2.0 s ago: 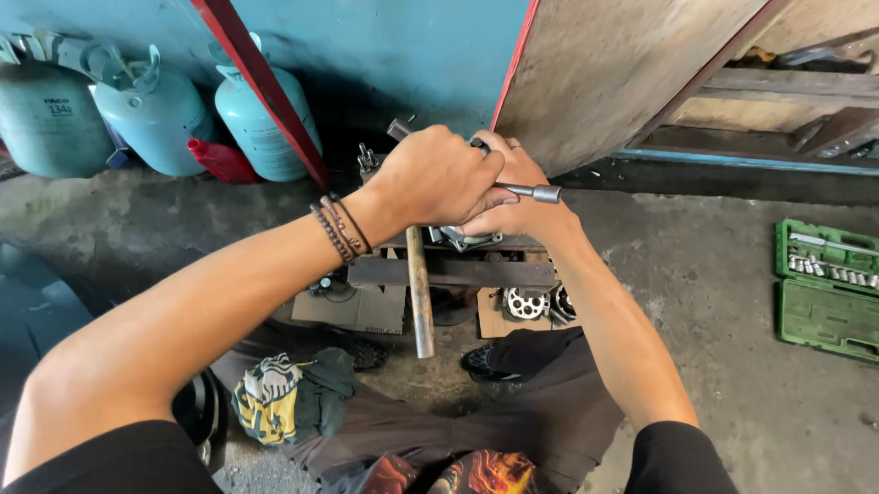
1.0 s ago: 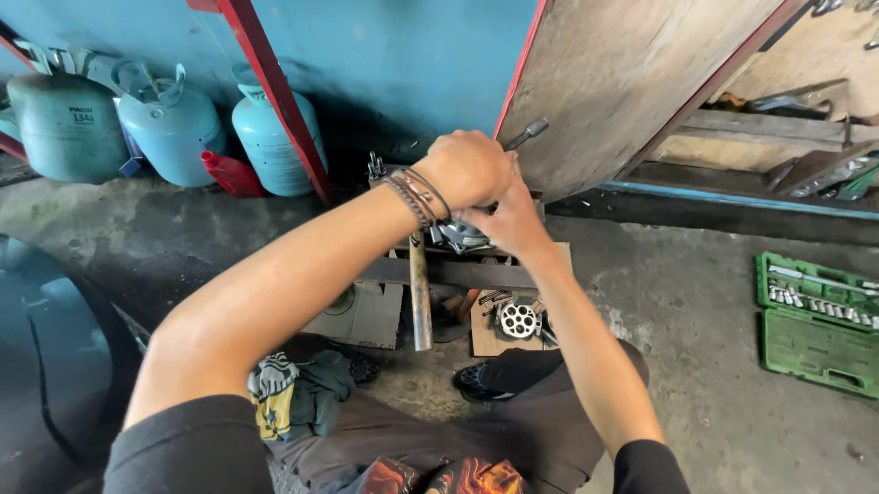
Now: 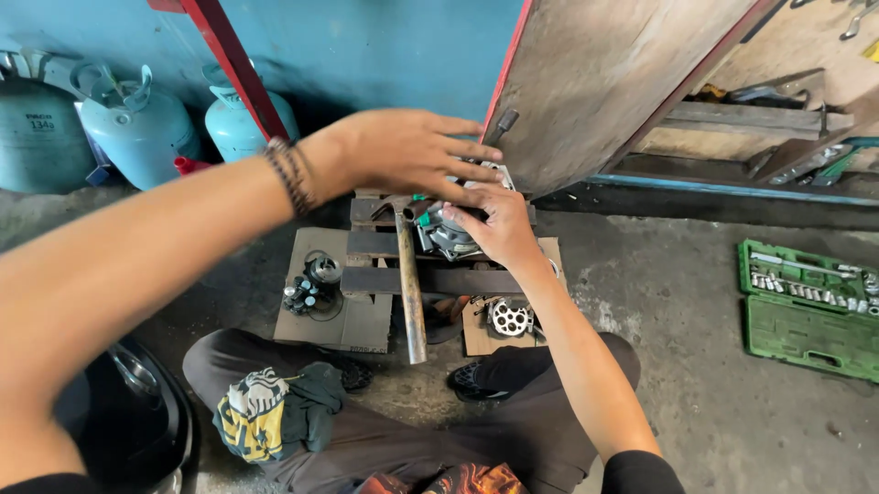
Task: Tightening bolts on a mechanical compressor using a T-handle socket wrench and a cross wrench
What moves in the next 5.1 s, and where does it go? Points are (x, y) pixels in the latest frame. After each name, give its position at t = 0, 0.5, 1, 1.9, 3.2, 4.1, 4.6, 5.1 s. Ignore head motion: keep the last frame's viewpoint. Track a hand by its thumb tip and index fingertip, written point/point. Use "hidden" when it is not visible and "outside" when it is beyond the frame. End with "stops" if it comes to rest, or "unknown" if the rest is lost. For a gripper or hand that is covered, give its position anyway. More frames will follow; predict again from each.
left hand: (420, 179)/(480, 193) (468, 191)/(462, 167) (478, 176)/(450, 209) (481, 178)/(462, 171) (484, 172)/(465, 169) (458, 186)/(478, 172) (491, 161)/(467, 157) (449, 186)/(486, 164)
right hand: (450, 212)/(448, 202) (448, 215)/(462, 216) (445, 222)/(456, 222) (446, 218)/(447, 213) stops

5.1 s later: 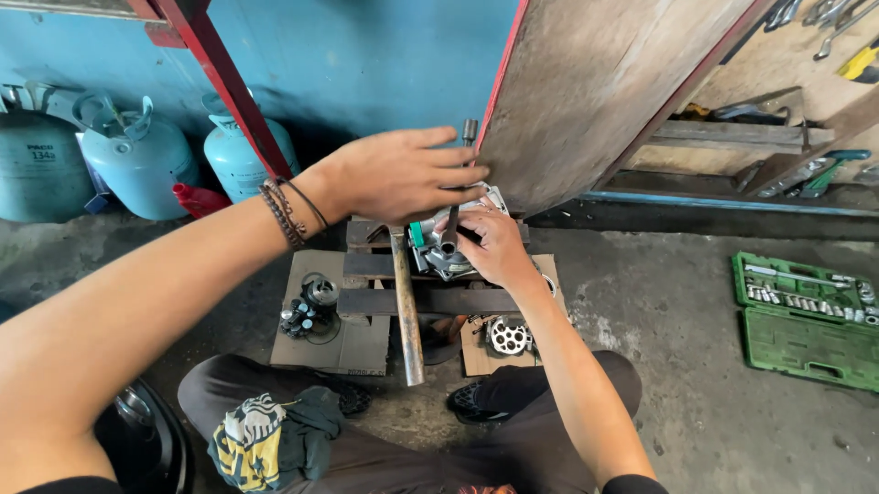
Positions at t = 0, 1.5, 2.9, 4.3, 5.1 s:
left hand: (442, 207)/(476, 185) (470, 213)/(450, 196) (462, 202)/(447, 209) (449, 210)/(472, 188) (453, 180)/(424, 179)
right hand: (443, 235)/(441, 230) (441, 242)/(446, 234) (437, 240)/(449, 246) (436, 241)/(442, 234) (441, 240)/(441, 234)

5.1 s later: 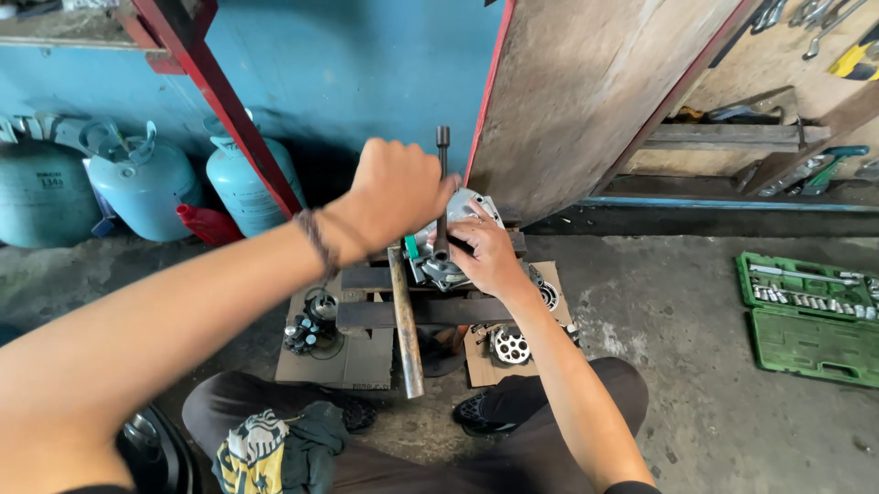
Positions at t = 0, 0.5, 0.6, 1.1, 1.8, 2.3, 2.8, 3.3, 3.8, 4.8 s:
left hand: (444, 186)/(416, 187) (449, 209)/(441, 205) (459, 196)/(445, 197) (444, 181)/(440, 167) (460, 202)/(427, 198) (456, 190)/(429, 201) (453, 212)/(424, 201) (453, 185)/(422, 189) (463, 215)/(429, 205) (456, 209)/(445, 206)

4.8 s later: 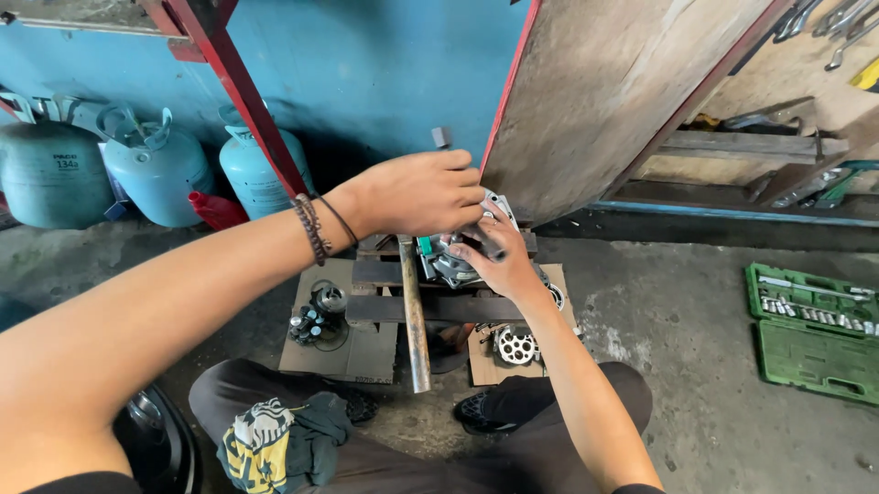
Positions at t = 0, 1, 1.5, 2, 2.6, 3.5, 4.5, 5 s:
left hand: (474, 209)/(463, 206) (451, 189)/(508, 161) (473, 192)/(454, 193) (435, 205)/(481, 181) (486, 189)/(459, 178) (466, 193)/(445, 194) (467, 209)/(458, 192) (472, 195)/(454, 207)

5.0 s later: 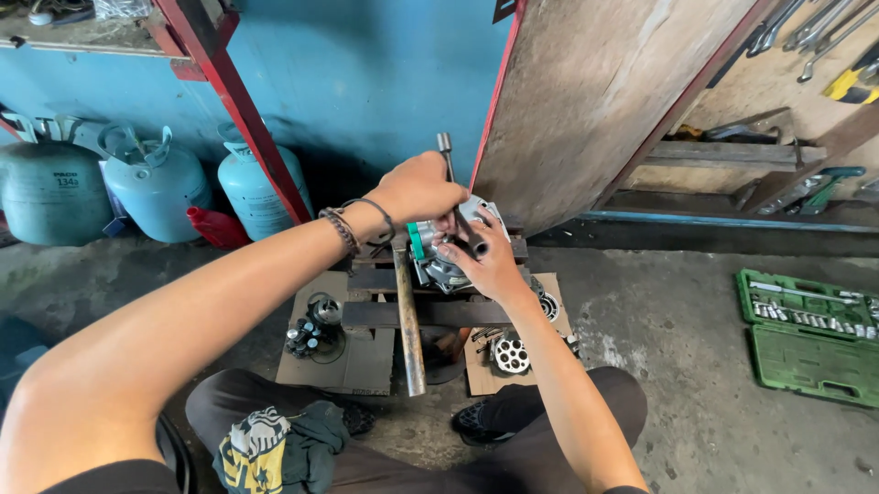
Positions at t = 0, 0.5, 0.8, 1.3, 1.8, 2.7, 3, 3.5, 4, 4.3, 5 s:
left hand: (461, 205)/(445, 217) (451, 228)/(468, 203) (479, 207)/(441, 205) (445, 196)/(468, 163) (464, 212)/(429, 205) (447, 234)/(454, 213) (462, 210)/(458, 193) (430, 189)/(491, 139) (461, 205)/(435, 209) (466, 184)/(433, 153) (469, 212)/(451, 195)

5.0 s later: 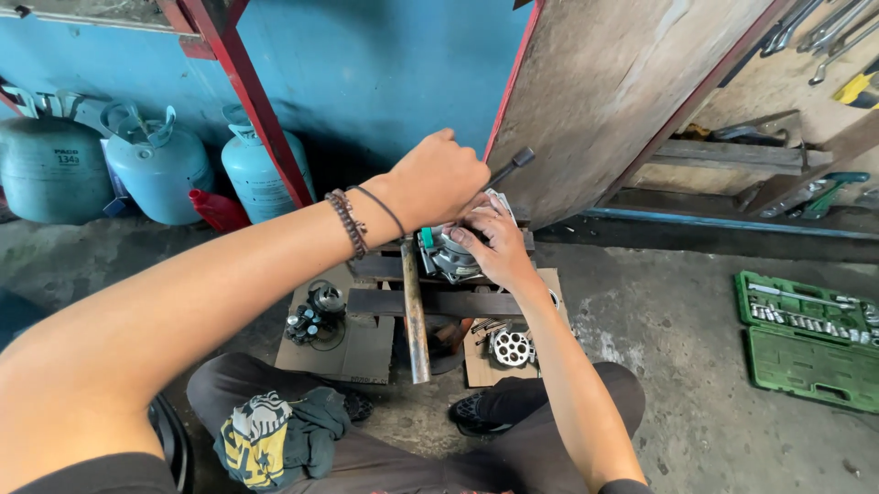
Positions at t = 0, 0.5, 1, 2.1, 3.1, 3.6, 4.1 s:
left hand: (480, 202)/(462, 184) (457, 176)/(493, 108) (460, 190)/(490, 171) (458, 187)/(448, 171) (463, 192)/(444, 195) (469, 174)/(459, 162) (470, 195)/(457, 191)

